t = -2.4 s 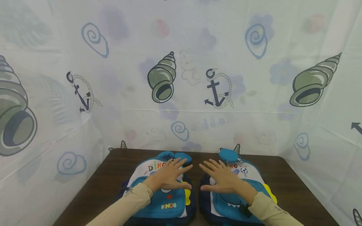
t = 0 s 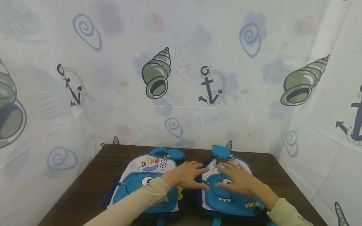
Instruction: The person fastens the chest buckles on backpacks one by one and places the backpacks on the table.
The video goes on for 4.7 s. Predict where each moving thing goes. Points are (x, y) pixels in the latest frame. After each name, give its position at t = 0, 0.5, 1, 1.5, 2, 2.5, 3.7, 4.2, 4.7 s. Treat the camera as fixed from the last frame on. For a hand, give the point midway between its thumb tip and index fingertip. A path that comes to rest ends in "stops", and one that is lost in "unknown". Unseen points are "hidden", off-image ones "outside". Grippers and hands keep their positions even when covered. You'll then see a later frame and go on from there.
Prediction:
blue dinosaur backpack: (228, 185) (228, 185) (228, 185) (228, 185) (228, 185) (228, 185) (235, 186) (236, 185) (238, 182)
right hand: (213, 174) (220, 174) (225, 176) (234, 180) (229, 184) (213, 191) (197, 195) (199, 191) (204, 180)

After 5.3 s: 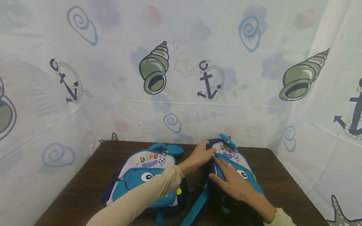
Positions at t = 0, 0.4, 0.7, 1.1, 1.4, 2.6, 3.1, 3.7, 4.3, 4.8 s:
blue dinosaur backpack: (235, 176) (233, 174) (231, 173) (230, 170) (230, 168) (230, 171) (231, 170) (236, 170) (241, 172) (245, 173)
left hand: (208, 145) (217, 138) (221, 136) (227, 130) (236, 132) (228, 137) (208, 156) (220, 170) (223, 175) (227, 175)
right hand: (207, 165) (213, 157) (216, 154) (226, 148) (237, 146) (223, 131) (224, 138) (228, 140) (236, 143) (244, 146)

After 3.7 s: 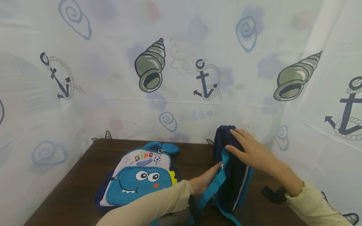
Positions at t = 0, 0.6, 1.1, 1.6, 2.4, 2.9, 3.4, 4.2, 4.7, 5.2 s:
blue dinosaur backpack: (232, 168) (237, 170) (240, 171) (242, 172) (245, 174) (243, 175) (241, 177) (230, 177) (226, 178) (225, 177)
left hand: (216, 169) (219, 174) (222, 174) (227, 175) (231, 178) (231, 180) (228, 181) (218, 182) (216, 182) (216, 177)
right hand: (224, 139) (232, 142) (240, 145) (239, 153) (248, 159) (251, 163) (253, 167) (247, 175) (245, 181) (235, 177)

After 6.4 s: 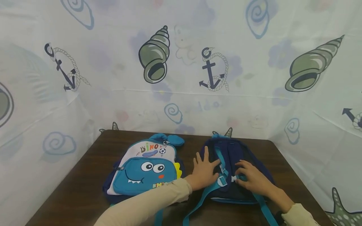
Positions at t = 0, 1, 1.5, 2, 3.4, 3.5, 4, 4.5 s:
left hand: (215, 166) (220, 168) (218, 163) (213, 163) (226, 164) stops
right hand: (230, 179) (235, 176) (243, 168) (249, 163) (236, 164) (236, 164) (235, 164) (234, 166)

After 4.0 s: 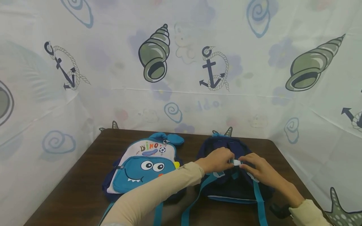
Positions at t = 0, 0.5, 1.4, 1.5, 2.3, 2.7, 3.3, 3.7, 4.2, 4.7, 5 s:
left hand: (228, 164) (228, 165) (223, 174) (223, 175) (211, 163) (197, 162) (173, 161) (155, 157) (144, 159) (125, 161) (120, 164)
right hand: (234, 163) (234, 166) (228, 176) (228, 176) (222, 160) (205, 160) (173, 167) (154, 171) (147, 170) (132, 177) (125, 182)

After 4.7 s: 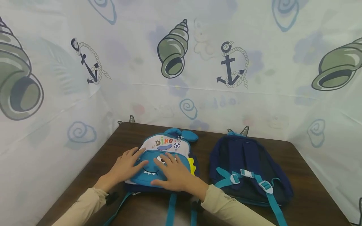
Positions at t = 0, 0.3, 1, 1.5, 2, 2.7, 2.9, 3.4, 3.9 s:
blue dinosaur backpack: (162, 164) (162, 164) (162, 164) (163, 165) (163, 162) (163, 154) (165, 151) (170, 148) (172, 148)
left hand: (142, 154) (137, 157) (131, 158) (129, 159) (128, 152) (141, 123) (151, 117) (167, 116) (170, 113)
right hand: (148, 170) (141, 174) (135, 175) (130, 174) (130, 166) (142, 141) (150, 134) (167, 131) (168, 108)

